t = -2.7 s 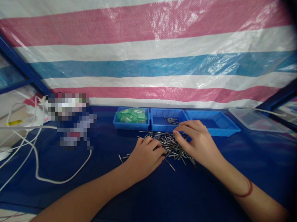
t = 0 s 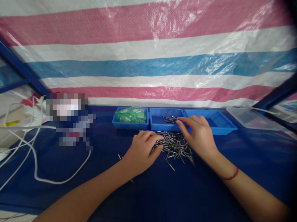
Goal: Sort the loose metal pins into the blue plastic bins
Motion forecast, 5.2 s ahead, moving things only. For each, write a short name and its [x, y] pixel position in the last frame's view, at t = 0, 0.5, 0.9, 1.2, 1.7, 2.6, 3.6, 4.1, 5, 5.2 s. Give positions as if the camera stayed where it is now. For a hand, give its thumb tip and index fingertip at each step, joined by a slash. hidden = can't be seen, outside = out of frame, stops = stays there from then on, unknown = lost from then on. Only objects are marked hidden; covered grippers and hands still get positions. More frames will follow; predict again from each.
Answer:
thin metal pin: hidden hidden hidden hidden hidden [160, 142] [163, 139] [175, 121] hidden hidden
left hand: [162, 147]/[163, 140] [162, 156]/[164, 156] [163, 155]/[167, 154] [162, 152]/[163, 152] [155, 150]/[153, 150] [159, 142]/[161, 147] [161, 142]/[158, 143] [161, 148]/[160, 146] [148, 154]/[147, 157] [151, 159]/[149, 159]
right hand: [178, 123]/[177, 121] [169, 137]/[165, 133] [167, 139]/[164, 137] [165, 142]/[162, 140] [164, 143]/[163, 145] [164, 144]/[165, 149] [168, 141]/[163, 140] [179, 123]/[179, 122] [159, 159]/[154, 159] [158, 161]/[154, 162]

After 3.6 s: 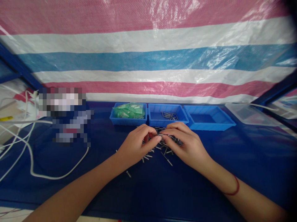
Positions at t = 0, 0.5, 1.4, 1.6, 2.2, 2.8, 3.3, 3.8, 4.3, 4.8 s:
thin metal pin: [161, 135] [174, 117] hidden hidden hidden hidden hidden hidden hidden hidden
thin metal pin: hidden hidden hidden hidden [155, 144] [160, 140] [160, 138] [159, 136] [173, 119] [169, 116]
left hand: [159, 138]/[156, 139] [159, 144]/[158, 142] [146, 150]/[145, 153] [149, 154]/[146, 155] [153, 144]/[151, 146] [158, 140]/[161, 139] [159, 139]/[157, 139] [158, 138]/[157, 138] [154, 135]/[156, 130] [151, 140]/[155, 141]
right hand: [166, 137]/[161, 136] [177, 119]/[178, 118] [157, 155]/[152, 155] [155, 156]/[152, 157] [159, 148]/[156, 149] [161, 142]/[160, 142] [160, 142]/[158, 144] [161, 140]/[161, 141] [176, 123]/[176, 125] [174, 120]/[171, 120]

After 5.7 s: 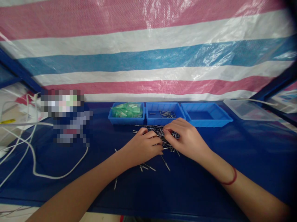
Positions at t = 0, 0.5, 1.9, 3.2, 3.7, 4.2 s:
left hand: [163, 153]/[160, 151] [158, 146]/[155, 146] [156, 135]/[155, 133] [153, 173]/[144, 137] [172, 160]/[160, 131] [175, 150]/[162, 124]
right hand: [168, 132]/[167, 137] [165, 132]/[165, 137] [160, 136]/[160, 136] [177, 152]/[173, 147] [179, 150]/[178, 156] [175, 141]/[176, 146]

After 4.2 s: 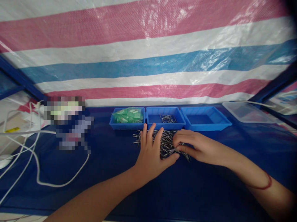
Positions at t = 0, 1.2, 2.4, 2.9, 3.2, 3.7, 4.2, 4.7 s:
thin metal pin: [174, 149] [160, 132] hidden hidden hidden hidden hidden hidden
thin metal pin: hidden hidden hidden [170, 145] [166, 142] [164, 138] [163, 139] [166, 136]
left hand: [176, 155]/[163, 130] [156, 135]/[157, 133] [162, 147]/[166, 147] [165, 144]/[166, 143] [166, 142]/[169, 144] [162, 140]/[163, 140] stops
right hand: [176, 147]/[177, 152] [163, 138]/[163, 135] [176, 156]/[178, 159] [173, 148]/[171, 149] [167, 146]/[167, 145] [164, 145]/[163, 144] [162, 144]/[161, 147] [168, 137]/[169, 143]

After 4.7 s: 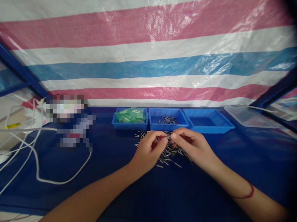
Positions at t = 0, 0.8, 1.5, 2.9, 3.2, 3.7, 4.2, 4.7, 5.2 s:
thin metal pin: hidden hidden hidden hidden hidden hidden [168, 143] [166, 139] [167, 135]
left hand: [166, 141]/[167, 138] [163, 142]/[167, 139] [155, 142]/[163, 141] [161, 145]/[167, 145] [161, 144]/[167, 145] [163, 146]/[168, 146] [168, 146]/[172, 146] [165, 139]/[166, 141] [162, 137]/[166, 135]
right hand: [172, 136]/[172, 143] [179, 130]/[178, 131] [178, 156]/[178, 159] [179, 152]/[181, 157] [176, 149]/[176, 154] [177, 156]/[178, 159] [176, 152]/[173, 153] [167, 143]/[169, 142] [168, 139]/[169, 139]

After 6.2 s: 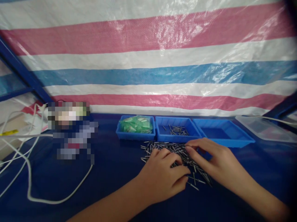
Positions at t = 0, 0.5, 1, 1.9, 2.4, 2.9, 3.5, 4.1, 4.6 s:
thin metal pin: hidden hidden hidden hidden hidden [182, 153] [186, 160] stops
left hand: [187, 179]/[189, 175] [185, 177]/[186, 173] [182, 175]/[185, 175] [181, 169]/[186, 166] [181, 170]/[183, 167] [175, 166]/[182, 157] [185, 163]/[184, 162] [185, 163]/[186, 162] [183, 162]/[184, 158]

